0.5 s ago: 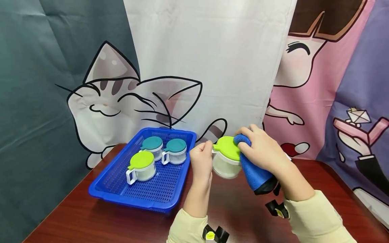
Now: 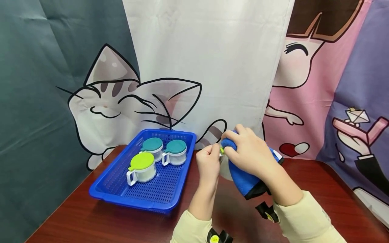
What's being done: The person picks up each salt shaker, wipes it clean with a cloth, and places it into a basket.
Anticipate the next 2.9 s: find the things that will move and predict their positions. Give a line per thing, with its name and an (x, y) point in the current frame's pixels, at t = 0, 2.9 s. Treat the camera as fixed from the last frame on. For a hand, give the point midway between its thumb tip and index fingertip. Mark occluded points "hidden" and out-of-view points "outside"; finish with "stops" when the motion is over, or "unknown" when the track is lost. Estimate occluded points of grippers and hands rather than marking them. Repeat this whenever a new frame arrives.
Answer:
white shaker with green lid: (226, 164) (168, 171)
left hand: (217, 153) (150, 172)

